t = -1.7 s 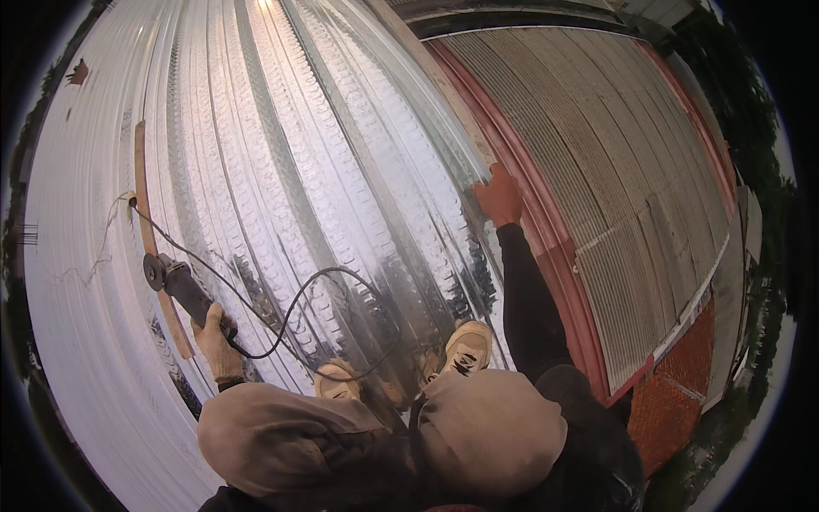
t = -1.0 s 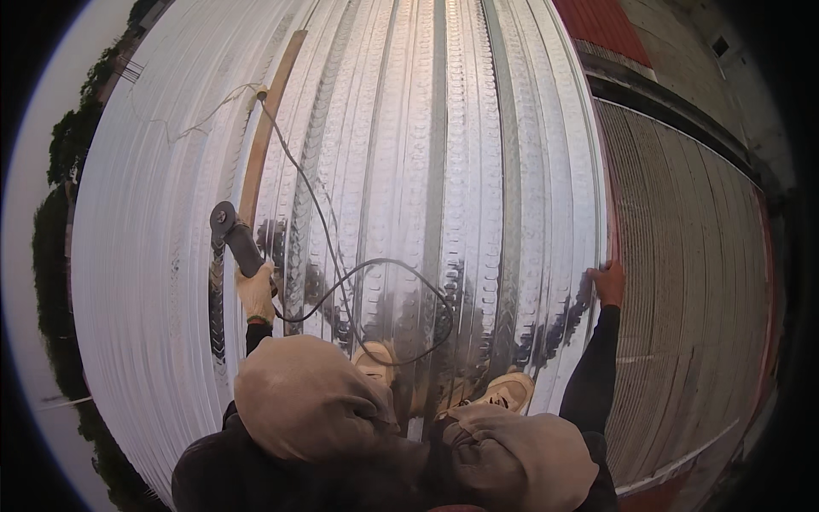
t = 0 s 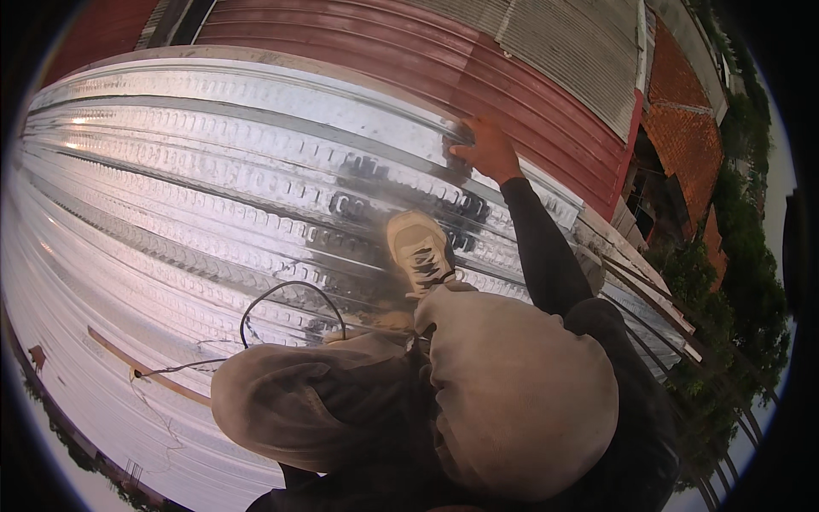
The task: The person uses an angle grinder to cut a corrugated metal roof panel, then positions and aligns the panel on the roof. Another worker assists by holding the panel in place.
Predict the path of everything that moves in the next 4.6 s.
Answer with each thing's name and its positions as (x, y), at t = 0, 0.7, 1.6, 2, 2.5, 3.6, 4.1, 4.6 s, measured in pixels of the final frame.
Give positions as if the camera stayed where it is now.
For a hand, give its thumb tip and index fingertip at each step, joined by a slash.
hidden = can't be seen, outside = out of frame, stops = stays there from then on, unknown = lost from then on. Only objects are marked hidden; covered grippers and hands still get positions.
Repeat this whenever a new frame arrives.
long narrow silver metal panel strip: (346, 108) (369, 104) (278, 123) (285, 83) (283, 88) (289, 92) (305, 104) (301, 127)
left hand: (249, 378)/(248, 377) (329, 141)/(344, 96) (381, 144)/(380, 128) (399, 133)/(399, 107) (407, 132)/(413, 112) (402, 137)/(389, 115) (397, 133)/(396, 112) (396, 168)/(396, 141)
right hand: (452, 148)/(460, 121) (445, 145)/(459, 127) (444, 161)/(463, 150) (446, 143)/(463, 138) (498, 173)/(508, 159) (484, 152)/(495, 167) (526, 197)/(537, 188) (521, 212)/(529, 210)

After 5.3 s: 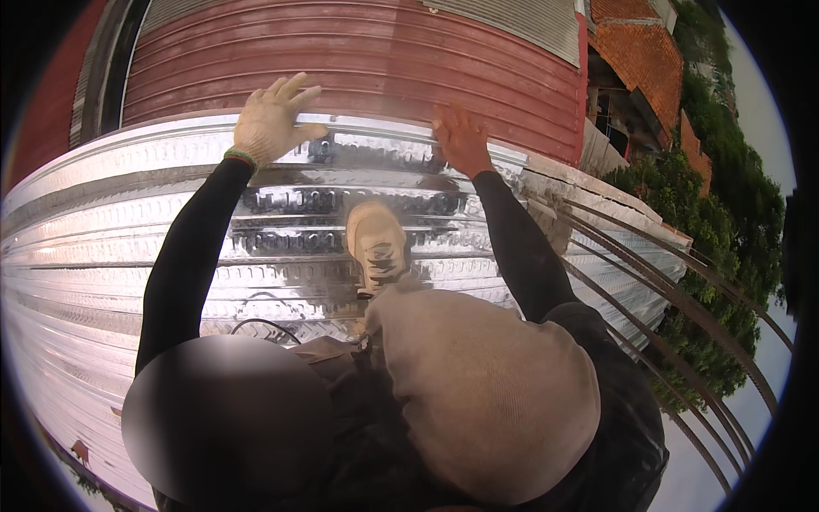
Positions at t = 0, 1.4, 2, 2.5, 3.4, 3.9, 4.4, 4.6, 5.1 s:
long narrow silver metal panel strip: (218, 138) (220, 138) (211, 153) (215, 133) (207, 125) (189, 153) (200, 136) (213, 184) (217, 117)
left hand: (322, 132)/(313, 90) (325, 130)/(326, 103) (327, 148)/(319, 139) (335, 126)/(319, 116) (339, 109)/(323, 102) (321, 157)/(312, 144) (326, 128)/(297, 128) (315, 185)/(304, 174) (331, 93)/(312, 98)
right hand: (435, 129)/(440, 110) (433, 136)/(440, 122) (431, 162)/(445, 146) (427, 134)/(435, 121) (425, 121)/(446, 133) (436, 165)/(448, 170) (422, 133)/(437, 141) (429, 193)/(439, 193) (424, 121)/(432, 124)

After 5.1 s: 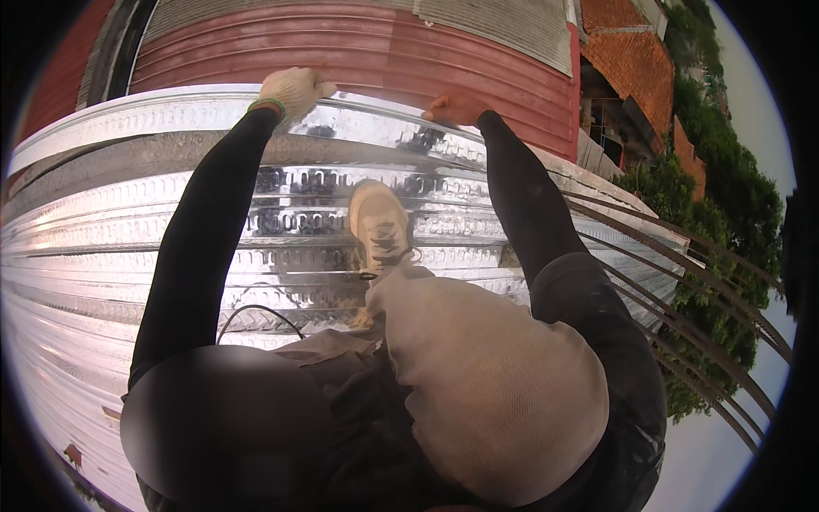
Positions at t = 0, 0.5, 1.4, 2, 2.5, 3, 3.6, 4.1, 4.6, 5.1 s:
long narrow silver metal panel strip: (224, 109) (217, 147) (216, 123) (212, 120) (217, 170) (203, 142) (216, 176) (190, 113) (179, 143) (194, 155)
left hand: (334, 87)/(315, 94) (322, 169)/(303, 151) (333, 133)/(306, 119) (332, 98)/(311, 96) (323, 177)/(302, 165) (324, 131)/(299, 128) (319, 185)/(298, 175) (316, 79)/(287, 81) (323, 99)/(301, 108) (230, 67)/(222, 62)
right hand: (422, 117)/(429, 121) (434, 176)/(439, 175) (435, 143)/(440, 146) (421, 118)/(420, 123) (431, 183)/(438, 179) (412, 135)/(429, 139) (434, 184)/(439, 187) (402, 79)/(413, 85) (442, 98)/(472, 112) (454, 112)/(484, 130)

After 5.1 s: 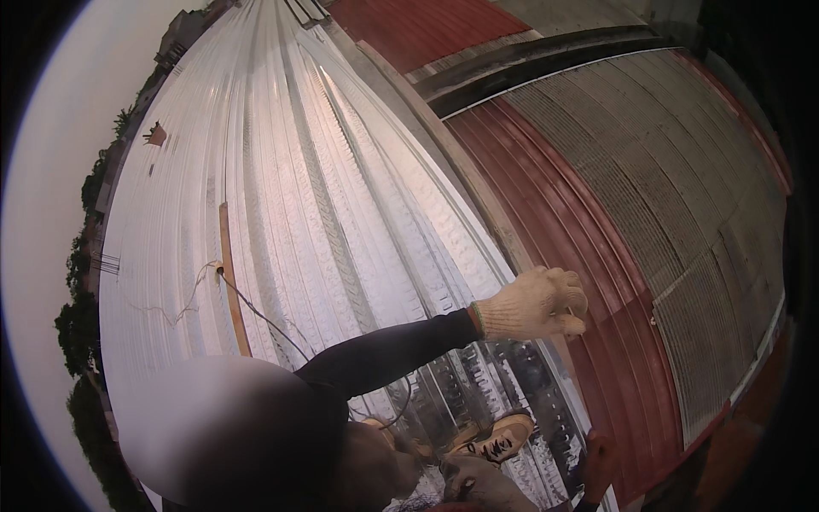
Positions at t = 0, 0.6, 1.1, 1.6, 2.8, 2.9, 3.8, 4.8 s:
long narrow silver metal panel strip: (493, 275) (421, 216) (319, 1) outside outside outside outside hidden
left hand: (579, 329)/(578, 312) outside (177, 484)/(199, 484) (183, 471)/(198, 479) unknown
right hand: (597, 433)/(595, 454) (610, 495)/(614, 494) unknown

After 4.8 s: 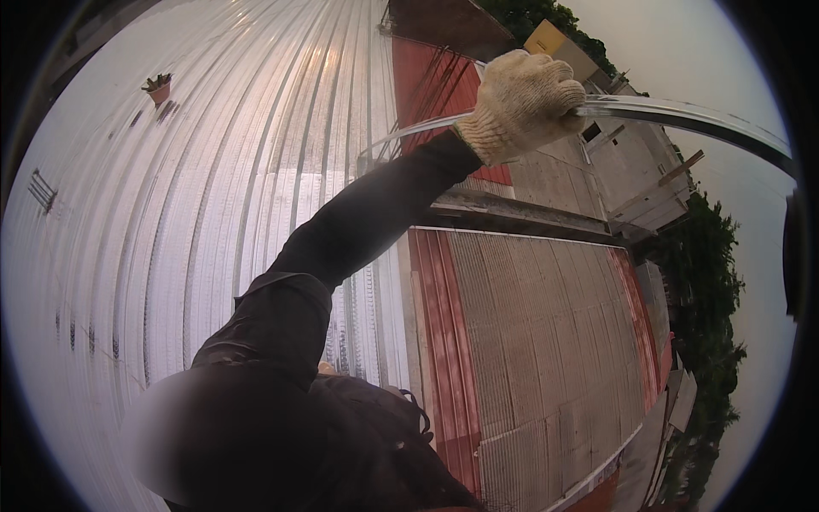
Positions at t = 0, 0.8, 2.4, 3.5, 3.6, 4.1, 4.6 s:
long narrow silver metal panel strip: (582, 108) (159, 74) (208, 47) outside outside outside outside
left hand: (579, 119)/(563, 111) (116, 55)/(94, 52) unknown
right hand: (683, 484)/(691, 493) (371, 169)/(369, 177) (301, 50)/(295, 50) (349, 3)/(347, 7) (349, 3)/(347, 8) (363, 1)/(362, 5) (372, 5)/(372, 10)

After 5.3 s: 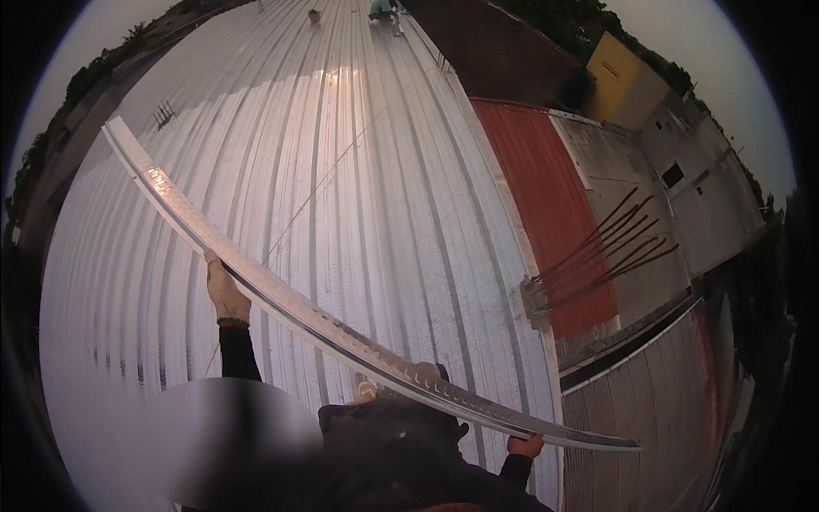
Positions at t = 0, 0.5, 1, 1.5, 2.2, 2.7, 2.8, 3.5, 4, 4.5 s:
long narrow silver metal panel strip: (320, 330) (332, 194) (327, 120) (339, 87) (368, 58) (388, 39) (390, 41) (421, 24) (416, 22) (417, 13)
left hand: (208, 252)/(228, 243) (267, 124)/(276, 126) (284, 77)/(291, 82) (323, 59)/(328, 63) (362, 34)/(364, 38) (379, 20)/(384, 28) (384, 27)/(388, 34) (417, 26)/(420, 28) (411, 21)/(413, 24) (414, 14)/(416, 16)
right hand: (520, 425)/(529, 426) (501, 329)/(511, 331) (480, 240)/(491, 243) (465, 210)/(481, 223) (455, 154)/(463, 158) (410, 80)/(417, 83) (404, 69)/(411, 72) (423, 24)/(422, 31) (406, 11)/(407, 20) (409, 15)/(410, 17)

